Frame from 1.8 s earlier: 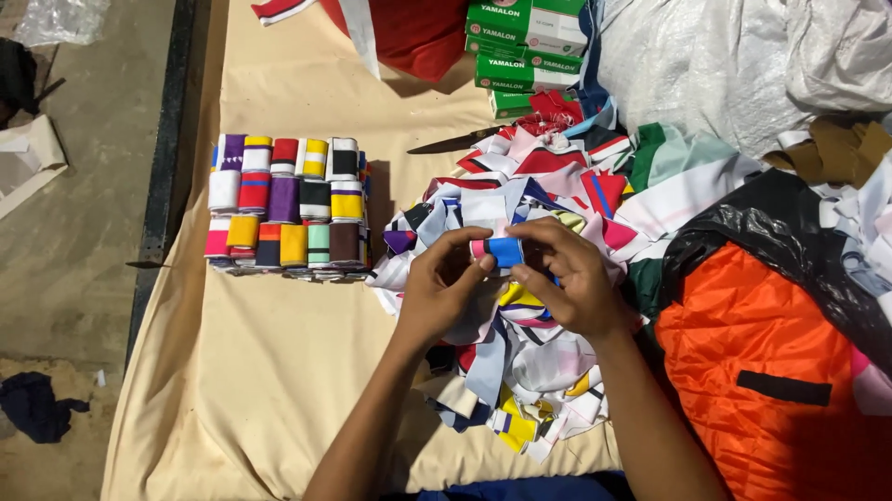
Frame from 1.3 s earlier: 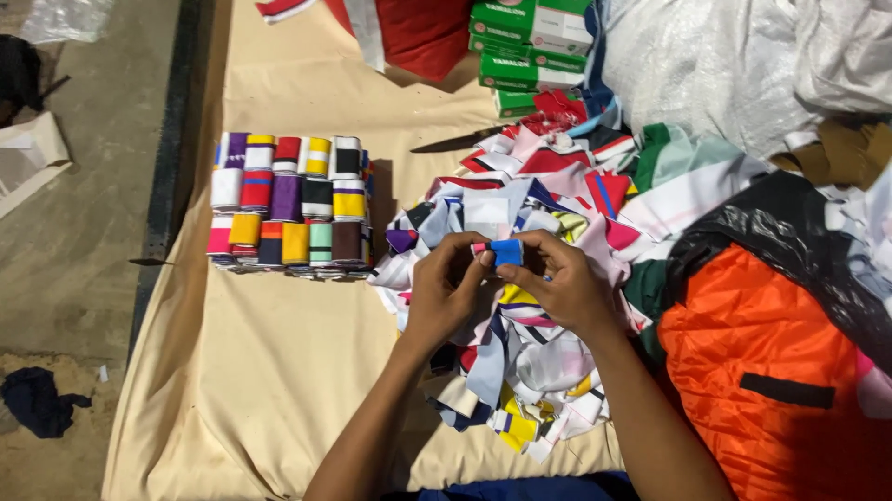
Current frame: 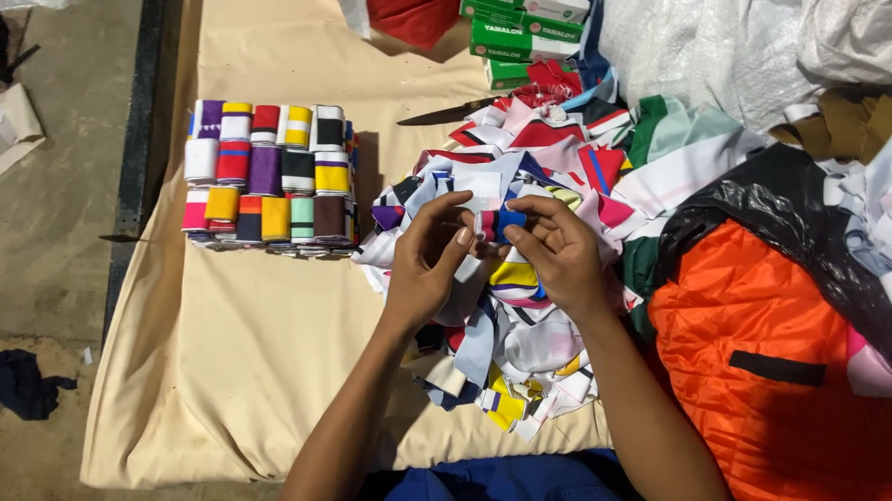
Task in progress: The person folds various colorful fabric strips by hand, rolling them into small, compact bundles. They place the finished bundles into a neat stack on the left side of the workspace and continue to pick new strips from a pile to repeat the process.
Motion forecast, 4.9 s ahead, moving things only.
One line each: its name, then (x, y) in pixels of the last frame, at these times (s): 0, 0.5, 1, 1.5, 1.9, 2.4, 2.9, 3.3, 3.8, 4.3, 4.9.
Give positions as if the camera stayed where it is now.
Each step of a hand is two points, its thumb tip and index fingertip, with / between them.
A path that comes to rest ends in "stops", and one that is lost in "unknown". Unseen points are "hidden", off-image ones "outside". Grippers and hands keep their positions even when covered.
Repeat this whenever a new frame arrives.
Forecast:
blue and pink fabric strip: (502, 225) (494, 233) (458, 230) (293, 231) (290, 216) stops
pile of loose colorful fabric strips: (509, 281) (509, 281) (509, 281) (509, 281) (509, 281) (509, 281) (493, 271) (516, 260) (508, 264) (540, 280) (517, 275)
left hand: (470, 231)/(471, 191) (478, 235)/(483, 226) (448, 251)/(449, 243) (289, 255)/(277, 240) (283, 253)/(269, 232) (296, 258)/(289, 232) (431, 328)/(414, 257) (428, 305)/(419, 255) (476, 345)/(450, 246) (453, 321)/(449, 213) (447, 266)/(448, 232)
right hand: (513, 230)/(513, 202) (510, 239)/(514, 207) (466, 225)/(472, 191) (295, 218)/(275, 189) (298, 207)/(291, 189) (297, 215)/(291, 205) (469, 289)/(445, 263) (566, 252)/(554, 202) (506, 346)/(541, 237) (579, 327)/(610, 264) (572, 254)/(596, 223)

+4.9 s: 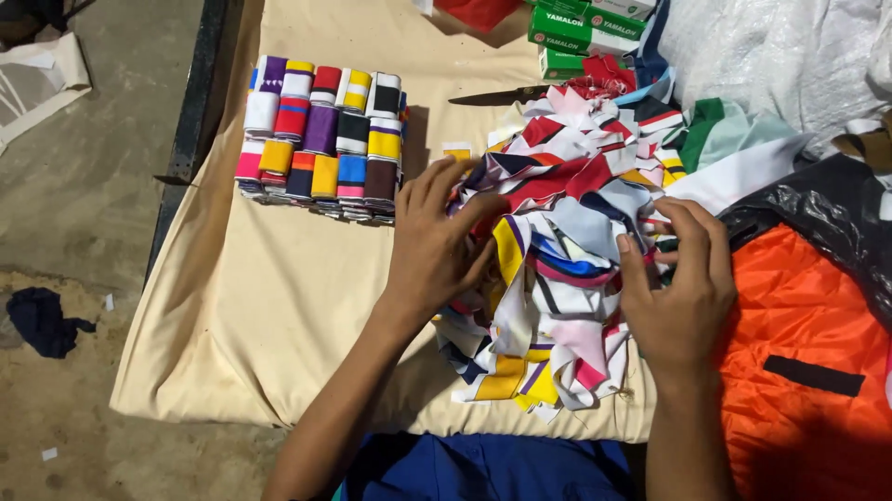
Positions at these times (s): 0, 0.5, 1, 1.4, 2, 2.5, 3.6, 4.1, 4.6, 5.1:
yellow, purple and white fabric strip: (509, 253) (596, 237) (590, 221) (538, 211) (596, 304) (557, 275) (590, 267) (569, 257) (613, 216) (577, 202)
pile of loose colorful fabric strips: (564, 250) (541, 242) stops
left hand: (494, 235)/(503, 199) (576, 214)/(601, 195) (531, 184)/(557, 168) (508, 138)/(528, 134) (571, 312)/(601, 283) (504, 218)/(556, 187) (557, 240)/(613, 224) (536, 200)/(574, 179) (531, 203)/(563, 180) (546, 239)/(585, 153)
right hand: (625, 233)/(657, 202) (622, 270)/(611, 264) (657, 270)/(642, 272) (553, 312)/(529, 320) (607, 318)/(547, 322) (565, 370)/(503, 357) (595, 287)/(594, 260) (581, 318)/(558, 294) (623, 245)/(634, 210) (590, 215)/(595, 169)

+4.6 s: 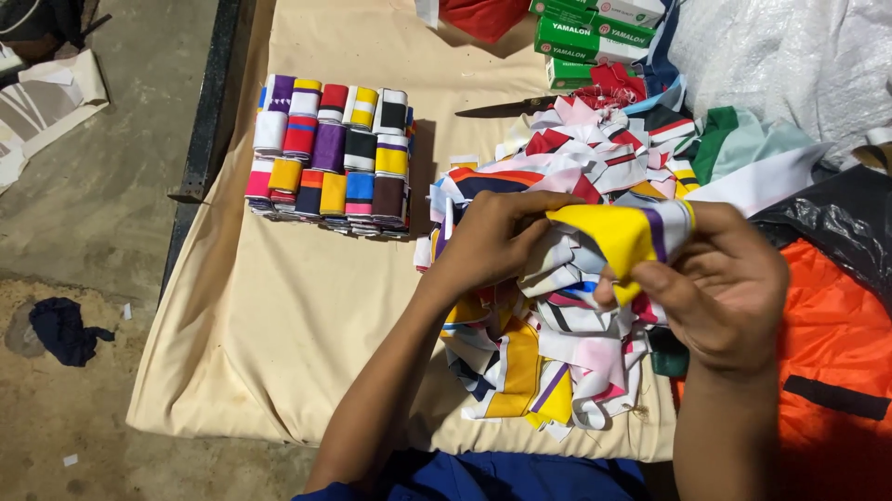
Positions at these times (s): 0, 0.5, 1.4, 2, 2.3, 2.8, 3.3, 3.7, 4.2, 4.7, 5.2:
yellow, purple and white fabric strip: (630, 237) (593, 222) (569, 217) (566, 232) (571, 235) (564, 238) (566, 241) (570, 234) (565, 215) (569, 210) (563, 221)
left hand: (546, 222)/(578, 199) (561, 261)/(601, 176) (564, 207)/(575, 214) (568, 217)/(570, 222) (568, 220)/(567, 227) (559, 215)/(566, 212) (561, 211)/(566, 221) (572, 222)/(576, 214) (557, 205)/(562, 199) (557, 216)/(563, 203) (540, 214)/(557, 197)
right hand: (641, 269)/(652, 234) (606, 237)/(611, 190) (585, 218)/(588, 207) (573, 232)/(593, 200) (581, 225)/(579, 225) (590, 215)/(583, 223) (576, 225)/(579, 216) (580, 225)/(581, 220) (573, 226)/(571, 217) (577, 223)/(578, 218) (582, 223)/(579, 209)

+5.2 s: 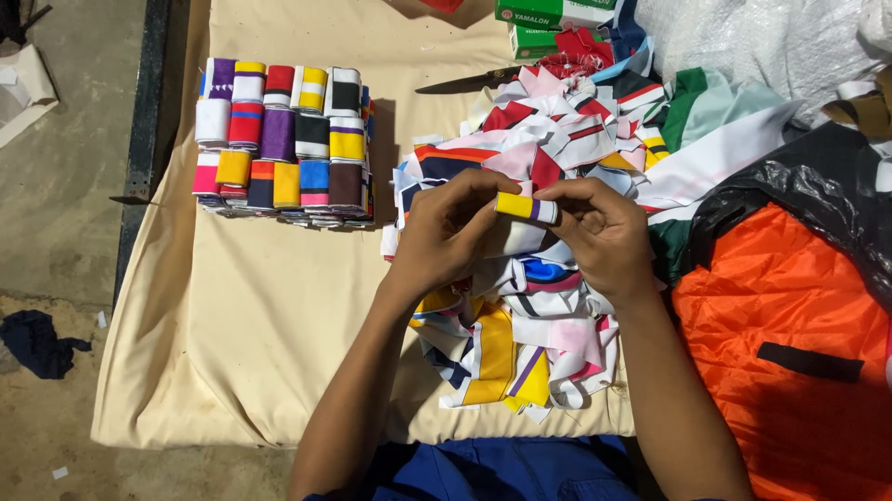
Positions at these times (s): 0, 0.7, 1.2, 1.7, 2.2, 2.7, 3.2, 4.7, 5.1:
yellow, purple and white fabric strip: (525, 207) (524, 221) (528, 216) (523, 209) (526, 212) (533, 190) (532, 187) (534, 210) (527, 216)
left hand: (500, 202)/(515, 182) (492, 212)/(523, 199) (522, 212)/(529, 196) (520, 201)/(525, 188) (521, 197)/(527, 186) (519, 204)/(517, 191) (521, 207)/(519, 192) (514, 214)/(527, 190) (488, 194)/(523, 188)
right hand: (546, 207)/(542, 192) (564, 213)/(543, 201) (543, 201)/(539, 179) (540, 205)/(542, 186) (536, 202)/(533, 194) (549, 203)/(549, 188) (552, 209)/(547, 203) (549, 215)/(549, 195) (570, 214)/(545, 192)

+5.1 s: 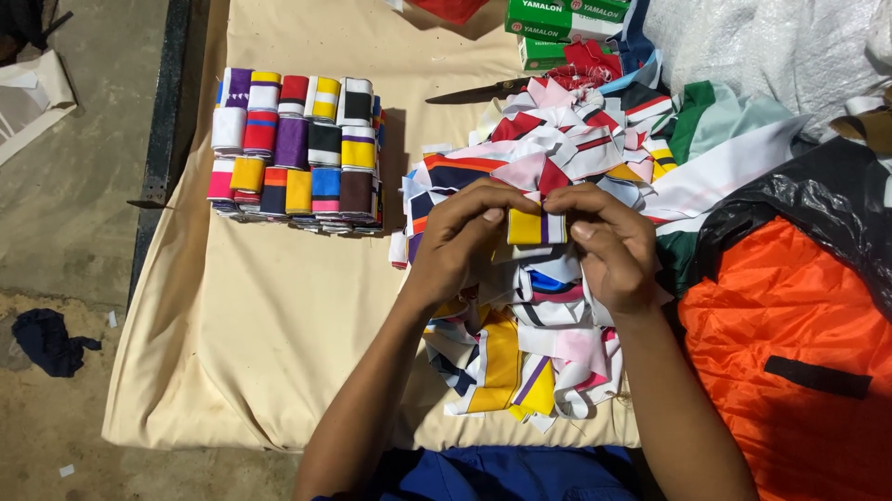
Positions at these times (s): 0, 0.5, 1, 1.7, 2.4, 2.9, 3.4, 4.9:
yellow, purple and white fabric strip: (535, 227) (531, 205) (525, 194) (538, 210) (532, 224) (522, 196) (532, 200) (525, 221)
left hand: (498, 205)/(532, 200) (527, 224)/(523, 205) (518, 203)/(521, 190) (527, 226)/(535, 203) (493, 204)/(529, 195) (518, 203)/(518, 170) (524, 218)/(506, 159) (516, 228)/(501, 188)
right hand: (578, 226)/(554, 203) (541, 218)/(538, 190) (552, 218)/(553, 164) (552, 218)/(557, 201) (574, 219)/(549, 202) (540, 230)/(549, 160) (553, 212)/(556, 198) (533, 230)/(532, 211)

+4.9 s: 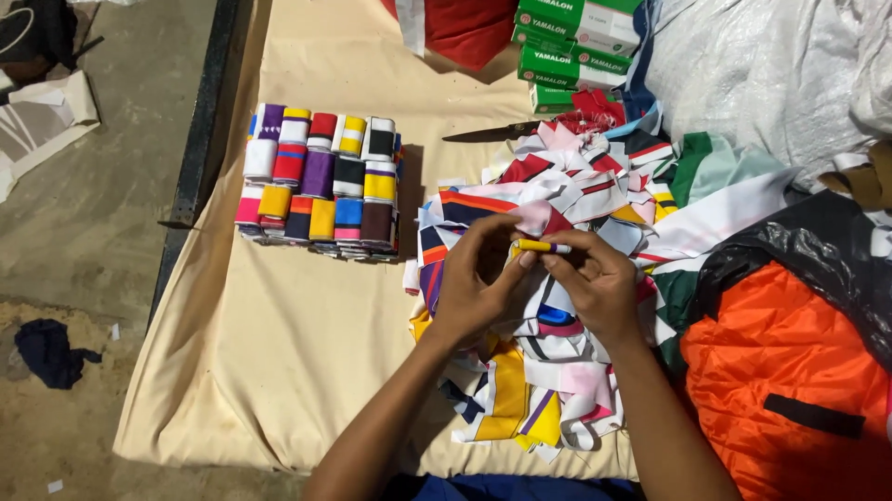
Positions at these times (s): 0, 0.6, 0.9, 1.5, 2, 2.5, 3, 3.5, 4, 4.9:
left hand: (531, 254)/(518, 216) (524, 254)/(528, 230) (492, 231)/(521, 222) (529, 255)/(527, 239) (498, 240)/(523, 226) (535, 259)/(531, 242) (533, 255)/(532, 235) (534, 256)/(531, 241) (517, 251)/(530, 217) (531, 248)/(530, 233)
right hand: (545, 257)/(545, 238) (549, 258)/(547, 240) (567, 267)/(547, 249) (550, 262)/(550, 245) (564, 269)/(544, 252) (551, 259)/(542, 240) (547, 261)/(542, 247) (546, 260)/(545, 242) (569, 252)/(555, 243) (556, 247)/(540, 217)

